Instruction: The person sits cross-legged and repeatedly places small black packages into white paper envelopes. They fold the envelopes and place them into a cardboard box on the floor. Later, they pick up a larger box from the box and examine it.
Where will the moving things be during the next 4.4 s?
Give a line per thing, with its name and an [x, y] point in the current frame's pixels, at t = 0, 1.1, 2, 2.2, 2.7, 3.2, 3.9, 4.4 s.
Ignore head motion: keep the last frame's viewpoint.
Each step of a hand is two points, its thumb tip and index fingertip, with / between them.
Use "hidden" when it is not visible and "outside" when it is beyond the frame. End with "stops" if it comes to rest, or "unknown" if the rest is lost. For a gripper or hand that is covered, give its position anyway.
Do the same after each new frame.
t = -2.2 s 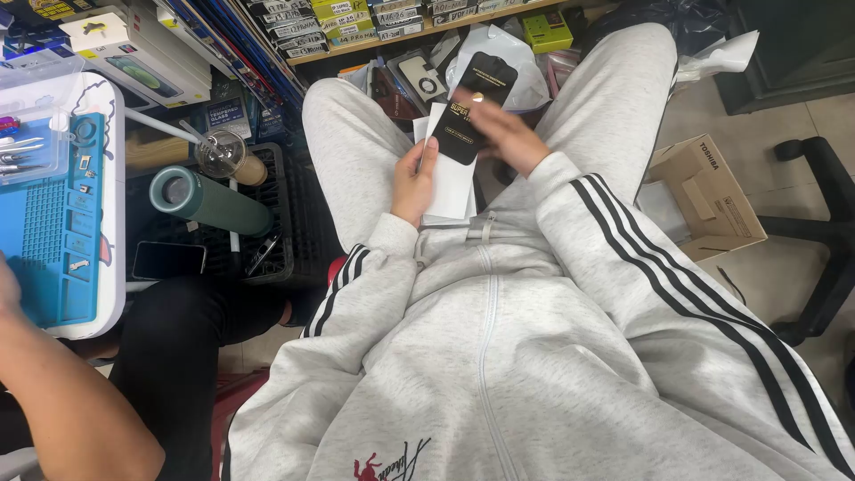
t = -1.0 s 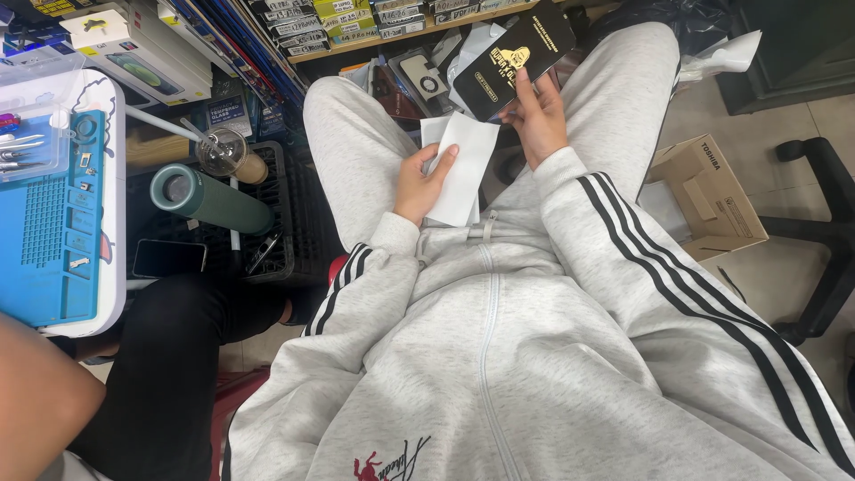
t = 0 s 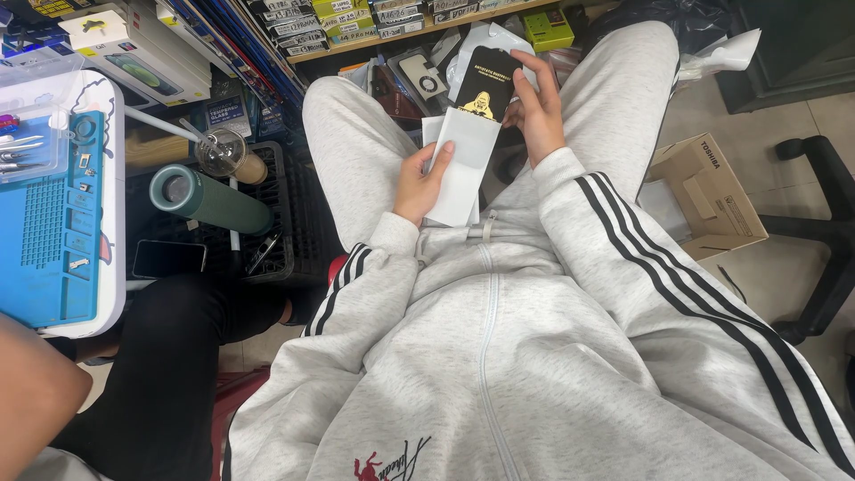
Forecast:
white paper envelope: [461, 167] [456, 167] [472, 136] [519, 83] [747, 113] [654, 204] [666, 201] hidden
white paper envelope: [430, 130] [426, 131] [443, 198] [451, 170] [455, 167] [462, 165] [460, 165] [448, 157]
left hand: [451, 144]/[461, 146] [451, 137]/[459, 142] [440, 143]/[449, 144] [436, 140]/[459, 142] [443, 141]/[462, 144] [453, 140]/[469, 143] [454, 141]/[468, 143] [447, 142]/[451, 125]
right hand: [516, 73]/[511, 56] [474, 109]/[472, 119] [478, 110]/[472, 111] [539, 62]/[532, 64] [781, 126]/[768, 125] [662, 222]/[656, 231] [675, 221]/[669, 231] [715, 55]/[706, 50]

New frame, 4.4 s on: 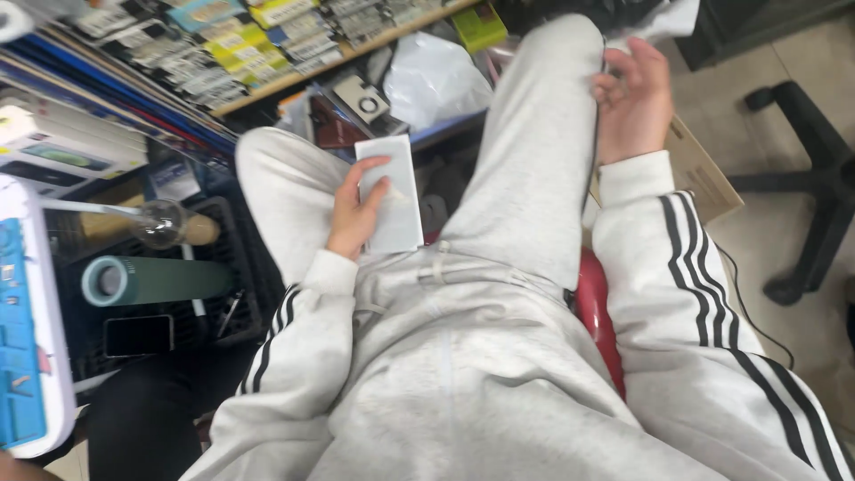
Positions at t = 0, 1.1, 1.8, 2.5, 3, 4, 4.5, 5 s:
black screen protector with gold logo: hidden hidden hidden hidden hidden [428, 115] [392, 144] [392, 144]
white paper envelope: [390, 195] [391, 203] [406, 183] [398, 180] [397, 206] [388, 196] [386, 215] [387, 214]
white paper envelope: hidden [358, 182] [365, 175] [391, 253] [363, 175] [387, 262] [388, 255] [391, 253]
left hand: [385, 180]/[386, 162] [383, 184]/[382, 175] [379, 176]/[386, 169] [380, 179]/[389, 172] [393, 187]/[400, 191] [372, 184]/[389, 183] [356, 177]/[378, 183] [358, 172]/[376, 168]
right hand: [639, 50]/[633, 42] [396, 160]/[393, 139] [418, 134]/[416, 121] [417, 132]/[409, 121] [399, 146]/[403, 154] [455, 92]/[449, 98] [397, 141]/[390, 105] [409, 121]/[415, 80]

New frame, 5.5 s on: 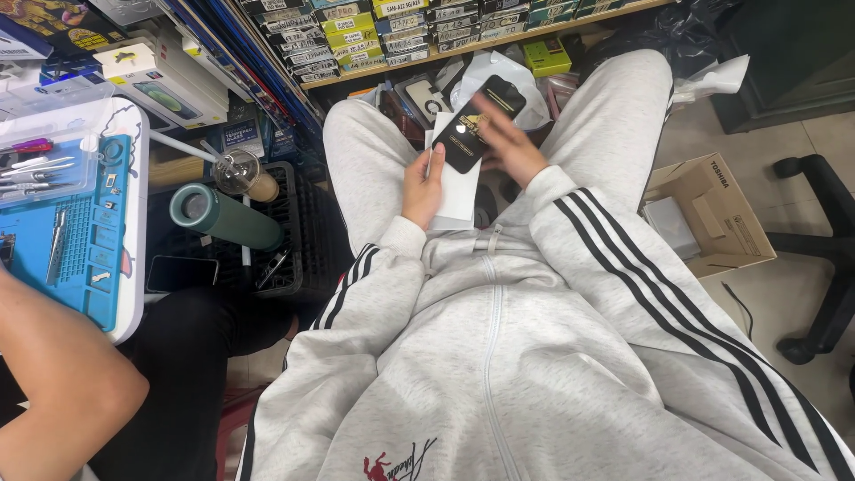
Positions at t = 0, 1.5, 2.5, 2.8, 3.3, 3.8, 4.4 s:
black screen protector with gold logo: [480, 124] [466, 117] [460, 112] [462, 112] [476, 121] [482, 127] [483, 126]
left hand: [440, 146]/[452, 149] [431, 149]/[439, 146] [426, 146]/[434, 141] [429, 141]/[436, 138] [436, 150]/[443, 148] [445, 149]/[456, 154] [443, 149]/[457, 159]
right hand: [478, 119]/[475, 95] [477, 122]/[474, 97] [456, 171]/[439, 161] [475, 130]/[459, 134] [461, 144]/[449, 124] [504, 104]/[518, 73] [487, 115]/[487, 86]

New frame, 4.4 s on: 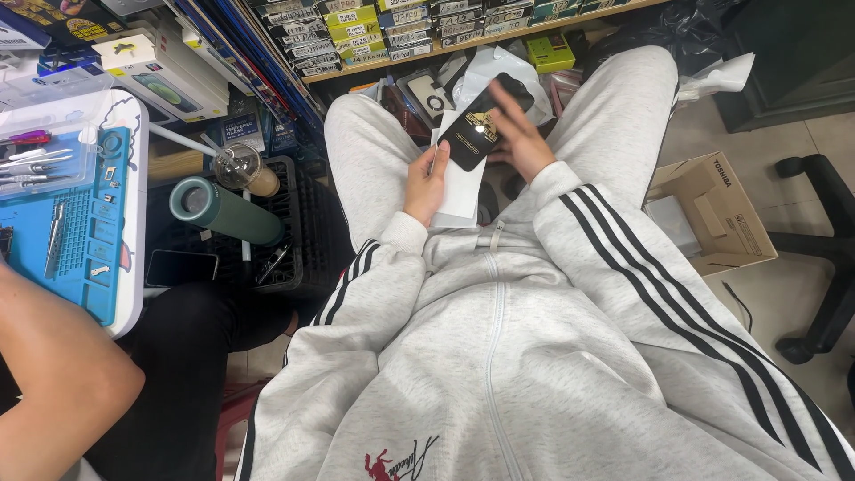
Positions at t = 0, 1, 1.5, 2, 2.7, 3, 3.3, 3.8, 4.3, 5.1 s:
black screen protector with gold logo: [485, 122] [475, 116] [457, 109] [470, 111] [474, 115] [484, 122] [482, 117] [483, 123] [483, 121] [476, 116]
left hand: [445, 144]/[459, 154] [438, 143]/[447, 141] [423, 142]/[439, 148] [432, 141]/[444, 160] [435, 145]/[445, 145] [449, 144]/[459, 145] [442, 145]/[453, 147] [449, 146]/[463, 151] [446, 144]/[460, 147] [438, 142]/[453, 152]
right hand: [489, 110]/[490, 81] [483, 117]/[473, 100] [459, 162]/[439, 138] [496, 104]/[504, 73] [460, 142]/[446, 131] [508, 98]/[522, 68] [456, 159]/[443, 137] [499, 108]/[512, 72] [492, 107]/[499, 75] [501, 105]/[515, 71]

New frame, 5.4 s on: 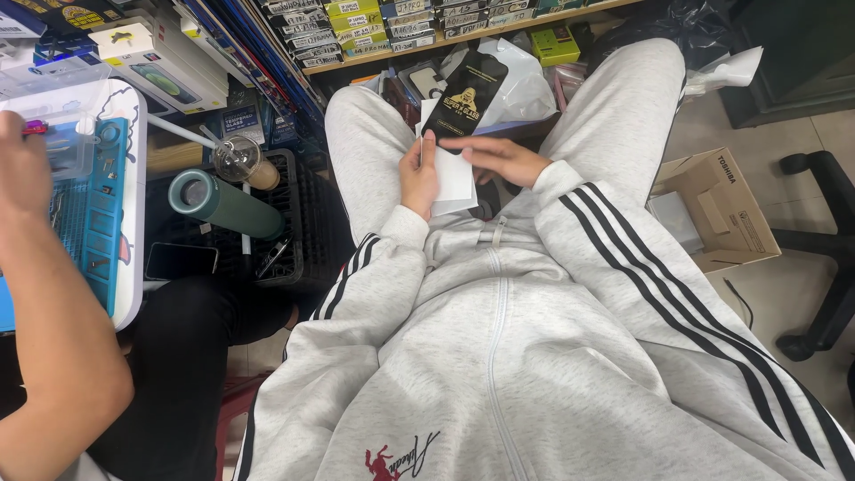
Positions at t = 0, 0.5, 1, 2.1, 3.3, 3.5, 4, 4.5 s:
black screen protector with gold logo: [465, 102] [479, 109] [465, 100] [474, 106] [487, 113] [487, 113] [478, 110] [478, 110]
left hand: [431, 135]/[443, 134] [445, 135]/[451, 133] [430, 138]/[440, 139] [437, 136]/[442, 158] [448, 136]/[459, 137] [448, 138]/[459, 140] [440, 138]/[451, 141] [442, 137]/[451, 135]
right hand: [460, 151]/[444, 140] [506, 94]/[513, 64] [465, 143]/[448, 148] [472, 128]/[451, 118] [482, 116]/[474, 94] [466, 134]/[448, 126] [472, 121]/[463, 108] [508, 97]/[514, 67]

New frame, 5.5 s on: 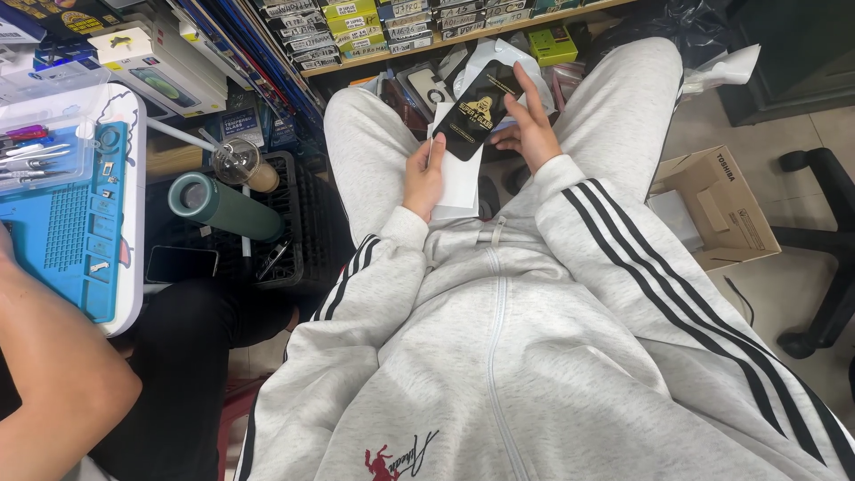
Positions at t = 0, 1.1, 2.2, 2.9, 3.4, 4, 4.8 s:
left hand: [440, 137]/[455, 146] [436, 141]/[442, 137] [441, 145]/[449, 144] [445, 141]/[456, 145] [460, 139]/[466, 140] [461, 144]/[464, 139] [454, 143]/[459, 140]
right hand: [506, 96]/[516, 64] [498, 98]/[486, 90] [498, 102]/[498, 76] [470, 141]/[449, 131] [474, 135]/[455, 122] [494, 106]/[486, 85] [489, 104]/[475, 93]

